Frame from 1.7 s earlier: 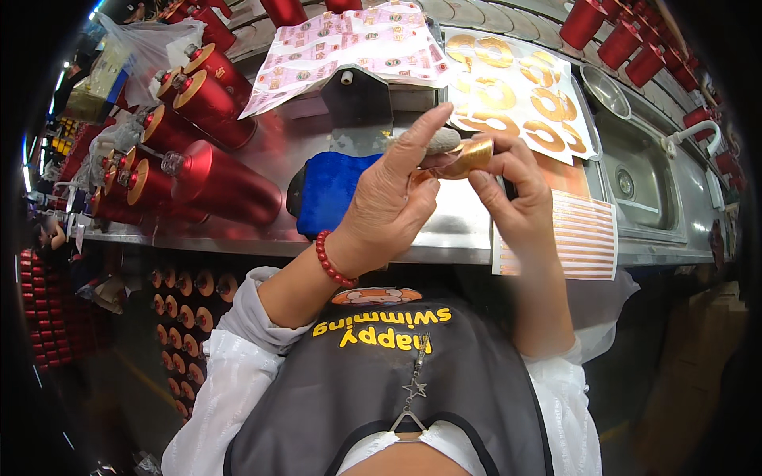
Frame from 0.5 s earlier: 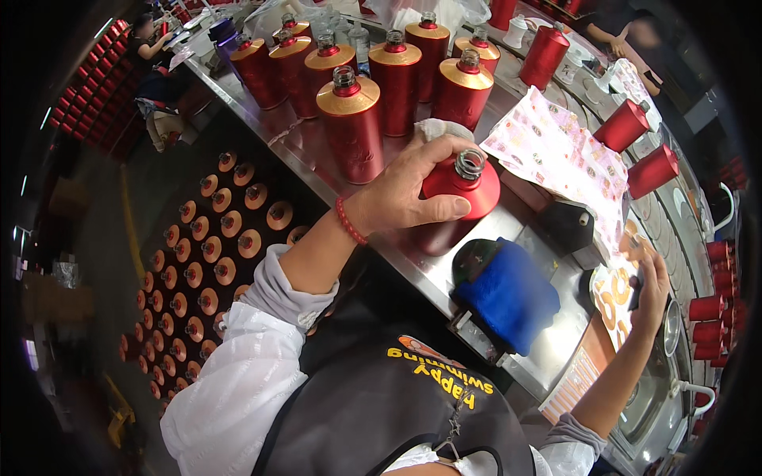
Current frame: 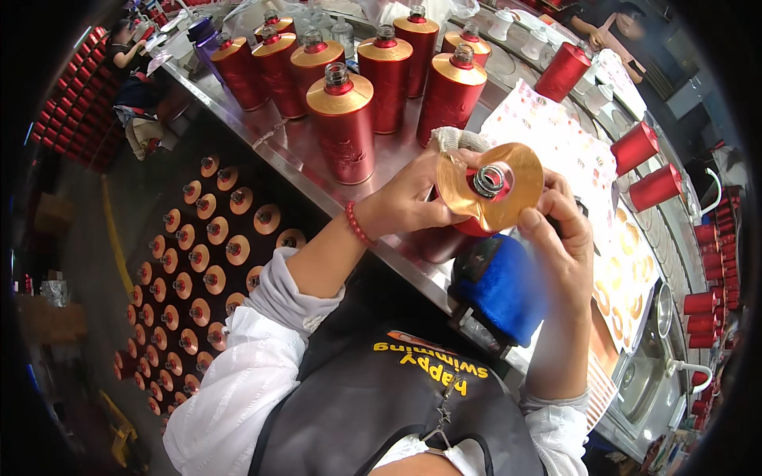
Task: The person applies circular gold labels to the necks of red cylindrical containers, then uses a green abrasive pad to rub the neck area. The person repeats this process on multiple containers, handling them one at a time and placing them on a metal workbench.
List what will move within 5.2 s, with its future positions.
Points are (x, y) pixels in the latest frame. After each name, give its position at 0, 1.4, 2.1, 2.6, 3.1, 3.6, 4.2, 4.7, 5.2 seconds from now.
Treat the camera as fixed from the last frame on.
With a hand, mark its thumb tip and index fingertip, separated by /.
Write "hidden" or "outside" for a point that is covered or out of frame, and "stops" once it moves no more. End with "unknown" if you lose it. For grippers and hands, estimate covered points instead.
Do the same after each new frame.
red cylindrical bottle: (458, 220) (473, 207) (478, 204) (479, 204) (479, 204) (479, 203) (477, 206) stops
gold ring label: (491, 187) (494, 204) (494, 198) (495, 197) stops
left hand: (458, 218)/(488, 160) (477, 224)/(468, 162) (475, 208)/(474, 155) (478, 200)/(479, 154) (480, 203)/(479, 153) (483, 207)/(479, 153) (483, 199)/(486, 155) (479, 193)/(489, 157) (459, 149)/(477, 146)
right hand: (528, 218)/(529, 227) (521, 215)/(526, 189) (518, 212)/(522, 187) (520, 211)/(524, 185) (514, 211)/(525, 185) (511, 213)/(523, 183) (516, 209)/(525, 181) (520, 207)/(524, 174) (512, 203)/(523, 183)

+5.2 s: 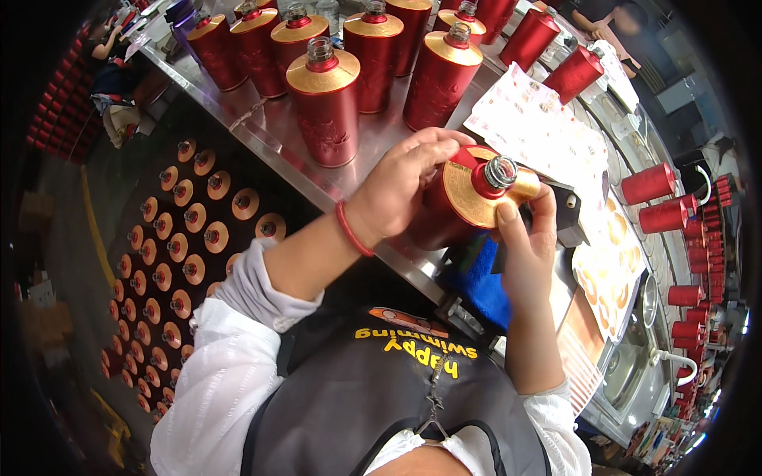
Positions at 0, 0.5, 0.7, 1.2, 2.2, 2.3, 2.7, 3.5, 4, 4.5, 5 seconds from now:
red cylindrical bottle: (458, 205) (473, 205) (466, 206) (468, 203) (470, 204) (470, 204) (475, 198) stops
left hand: (446, 140)/(467, 136) (472, 254)/(494, 235) (464, 245)/(484, 239) (478, 259)/(457, 168) (464, 210)/(451, 152) (464, 210)/(453, 152) (475, 218)/(450, 150) (481, 212)/(465, 146) (471, 236)/(456, 168) (477, 245)/(504, 224) (485, 244)/(507, 246)
right hand: (504, 204)/(518, 181) (508, 218)/(520, 195) (508, 214)/(516, 187) (507, 208)/(515, 179) (514, 202)/(518, 192) (514, 201)/(519, 190) (516, 202)/(521, 177) (507, 207)/(522, 179) (516, 212)/(527, 179) (518, 208)/(524, 182) (520, 193)/(522, 181)

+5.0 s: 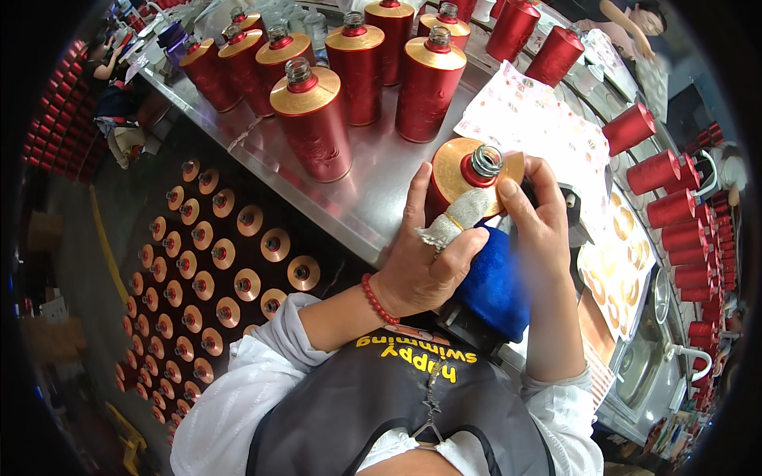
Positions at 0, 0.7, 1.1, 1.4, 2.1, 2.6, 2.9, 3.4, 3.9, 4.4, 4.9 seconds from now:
red cylindrical bottle: (462, 188) (469, 200) (448, 203) (443, 198) stops
gold ring label: (476, 176) (476, 182) (461, 178) (453, 177) (452, 178) (452, 177) (454, 181) (455, 183) (449, 181) (445, 179) (445, 186)
left hand: (474, 234)/(490, 230) (475, 254)/(462, 215) (407, 189)/(420, 141) (433, 174)/(438, 132) (445, 191)/(439, 134) (433, 197)/(424, 141) (421, 158)/(450, 139) (428, 145)/(456, 136) (415, 209)/(420, 155) (460, 247)/(482, 236) (455, 238)/(412, 130)
right hand: (503, 181)/(505, 170) (512, 157)/(502, 152) (517, 203)/(505, 178) (489, 193)/(489, 159) (479, 193)/(487, 156) (488, 183)/(488, 147) (473, 201)/(480, 160) (476, 210)/(487, 165) (437, 235)/(482, 152) (456, 227)/(486, 154) (506, 161)/(509, 149)

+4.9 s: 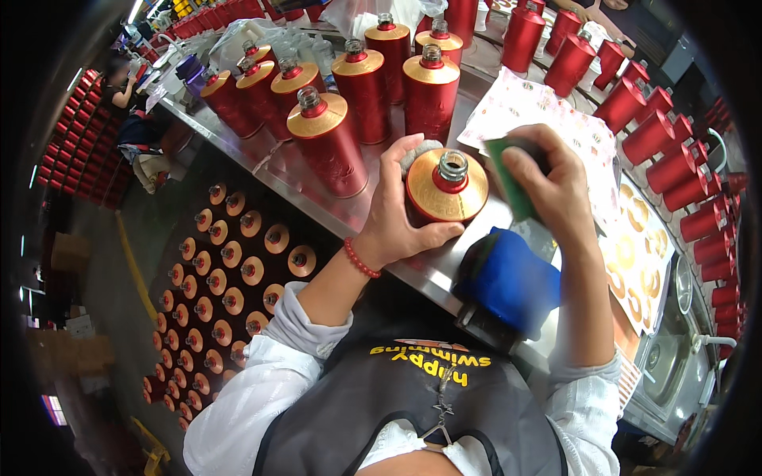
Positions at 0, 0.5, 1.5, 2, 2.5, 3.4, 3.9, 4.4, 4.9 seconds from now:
red cylindrical bottle: (444, 194) (440, 199) (450, 205) (448, 206) (451, 210) (450, 204) (452, 206) (463, 213) (454, 207)
gold ring label: (448, 186) (445, 191) (454, 196) (454, 200) (459, 203) (465, 200) (462, 200) (471, 205) (458, 200)
green pad with black grip: (514, 174) (486, 164) (477, 149) (480, 142) (469, 149) (485, 138) (480, 152) stops
left hand: (461, 232)/(415, 140) (446, 238)/(435, 149) (451, 246)/(430, 211) (462, 240)/(432, 165) (463, 244)/(436, 163) (449, 230)/(455, 158) (452, 240)/(440, 188) (459, 250)/(460, 241) (483, 244)/(427, 158)
right hand: (501, 157)/(504, 147) (485, 146)/(488, 129) (467, 143)/(475, 130) (460, 142)/(466, 124) (460, 146)/(464, 132) (468, 131)/(474, 116) (470, 143)/(475, 136) stops

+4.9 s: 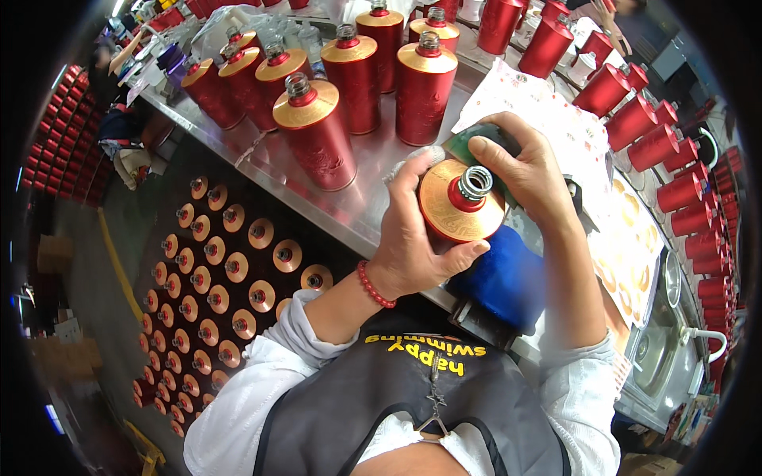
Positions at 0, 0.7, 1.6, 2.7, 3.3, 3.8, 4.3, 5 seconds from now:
green pad with black grip: (479, 149) (486, 139) (475, 238) (456, 134) hidden hidden hidden (528, 189)
left hand: (487, 248)/(428, 155) (468, 251)/(445, 154) (484, 234)/(425, 156) (473, 258)/(445, 158) (459, 243)/(446, 183) (466, 248)/(490, 247) (449, 210)/(436, 156) (444, 246)/(415, 161)
right hand: (475, 141)/(479, 130) (468, 131)/(469, 119) (467, 241)/(478, 231) (440, 129)/(437, 117) (465, 259)/(493, 159) (456, 233)/(487, 162) (438, 251)/(485, 164) (503, 198)/(522, 145)

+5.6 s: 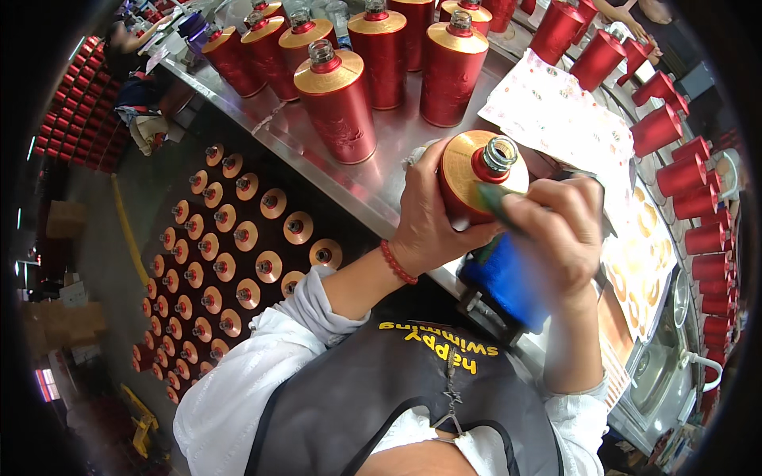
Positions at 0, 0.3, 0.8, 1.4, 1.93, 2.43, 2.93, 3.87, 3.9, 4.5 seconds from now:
red cylindrical bottle: (474, 184) (482, 181) (544, 259) (555, 253) (552, 247) (551, 252) (552, 254) (559, 254) stops
gold ring label: (485, 171) (495, 165) hidden hidden (575, 204) hidden hidden hidden hidden hidden
green pad with black grip: (500, 208) (491, 243) hidden hidden hidden hidden hidden hidden hidden hidden
clear printed bottle label: hidden hidden hidden (613, 164) (599, 132) (612, 128) (617, 158) (553, 259) (552, 260) (546, 263)
left hand: (499, 223)/(446, 139) (494, 227)/(455, 125) (583, 234)/(565, 207) (555, 210)/(549, 190) (543, 211)/(542, 194) (547, 211)/(547, 190) (501, 331)/(538, 229) (539, 295)/(561, 235) (538, 295)/(560, 242) (563, 271)/(583, 218)
right hand: (499, 230)/(502, 210) (520, 241)/(531, 216) (572, 292)/(585, 254) (634, 152)/(631, 140) (600, 108)/(604, 107) (642, 109)/(643, 117) (623, 142)/(630, 141) (583, 214)/(597, 216) (582, 215)/(598, 216) (572, 249)/(591, 218)

